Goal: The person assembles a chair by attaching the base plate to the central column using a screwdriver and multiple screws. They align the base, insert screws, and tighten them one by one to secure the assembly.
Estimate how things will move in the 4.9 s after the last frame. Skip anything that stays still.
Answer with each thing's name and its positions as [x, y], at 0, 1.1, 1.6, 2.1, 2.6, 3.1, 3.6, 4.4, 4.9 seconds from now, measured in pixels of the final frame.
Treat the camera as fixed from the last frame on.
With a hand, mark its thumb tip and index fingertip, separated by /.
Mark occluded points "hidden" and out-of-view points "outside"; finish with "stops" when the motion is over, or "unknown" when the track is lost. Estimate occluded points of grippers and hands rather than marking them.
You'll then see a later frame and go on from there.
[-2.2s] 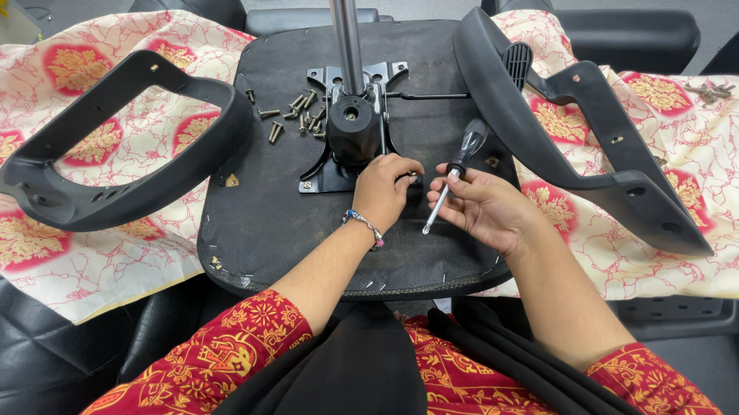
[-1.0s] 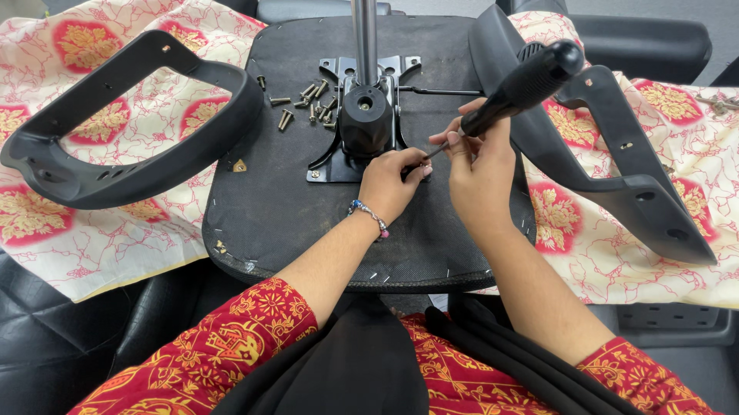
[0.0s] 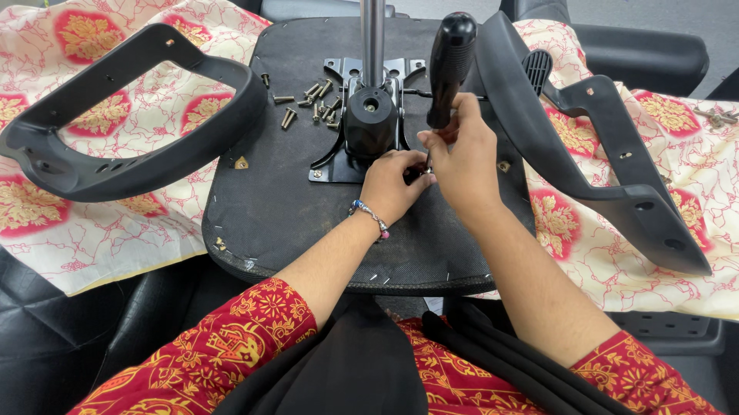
black-handled screwdriver: [442, 106] [443, 99] [446, 111] [446, 103] [445, 105] [478, 108] [430, 155] [426, 131] [426, 131]
left hand: [435, 179]/[427, 162] [439, 178]/[424, 165] [431, 173]/[427, 164] [426, 171]/[427, 164] [438, 180]/[424, 164] [425, 174]/[425, 171] [421, 171]/[426, 162] [425, 178]/[419, 154] [423, 180]/[417, 153]
right hand: [424, 133]/[446, 113] [433, 138]/[437, 133] [421, 143]/[441, 127] [430, 143]/[429, 135] [424, 144]/[442, 138] [468, 136]/[468, 146] [445, 179]/[454, 170] [428, 173]/[422, 154] [428, 172]/[423, 165]

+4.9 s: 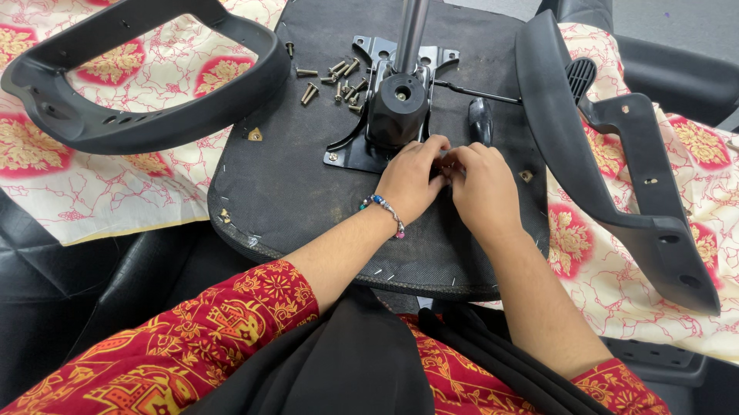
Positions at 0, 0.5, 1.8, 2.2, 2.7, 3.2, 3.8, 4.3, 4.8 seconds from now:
right hand: [452, 171]/[448, 163] [449, 167]/[451, 159] [438, 164]/[452, 172] [452, 173]/[445, 165] [443, 164]/[453, 166] [455, 167]/[447, 161] [450, 173]/[451, 166] [442, 163]/[453, 169] [450, 165]/[448, 161]

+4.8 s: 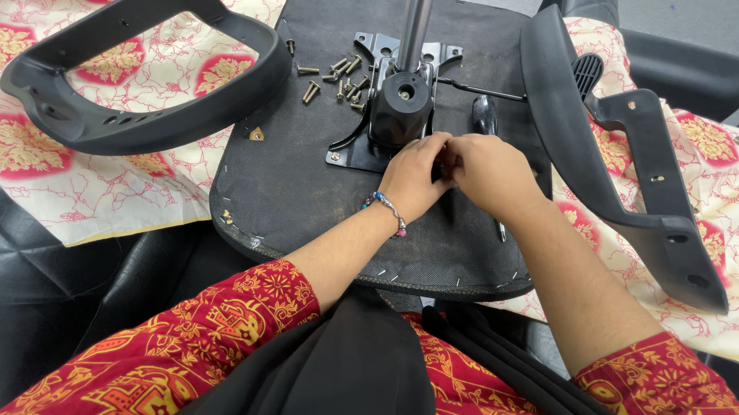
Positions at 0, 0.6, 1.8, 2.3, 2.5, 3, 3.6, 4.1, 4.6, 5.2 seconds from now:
black-handled screwdriver: [486, 127] [486, 127] [481, 156] [476, 152] [499, 136] [539, 119] [516, 117] [489, 113] [459, 117] [498, 112]
left hand: [452, 180]/[450, 145] [453, 179]/[451, 148] [448, 174]/[452, 170] [438, 172]/[453, 166] [444, 173]/[451, 163] [453, 176]/[448, 164] [454, 175]/[449, 163] [454, 175]/[450, 163] [451, 174]/[448, 163] [452, 175]/[455, 163]
right hand: [455, 164]/[452, 160] [449, 158]/[458, 164] [471, 178]/[465, 182] [448, 186]/[444, 185] [461, 171]/[456, 168] [484, 135]/[485, 131] [470, 146]/[471, 141] [463, 146]/[466, 139] [454, 152]/[461, 141] [469, 145]/[473, 136]

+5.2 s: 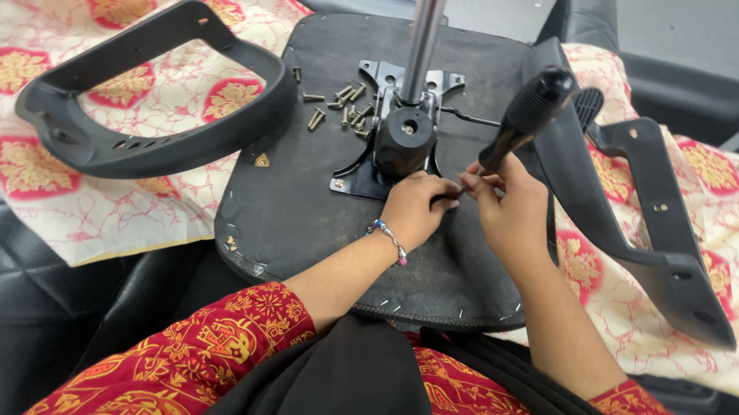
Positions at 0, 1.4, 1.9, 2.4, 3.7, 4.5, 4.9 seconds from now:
black-handled screwdriver: [501, 145] [488, 142] [500, 139] [486, 136] [481, 140] [500, 146] [493, 137]
right hand: [473, 175]/[477, 166] [455, 170]/[477, 169] [465, 168]/[463, 158] [460, 172]/[471, 164] [451, 174]/[460, 166] [464, 178]/[474, 170] [463, 178]/[466, 171]

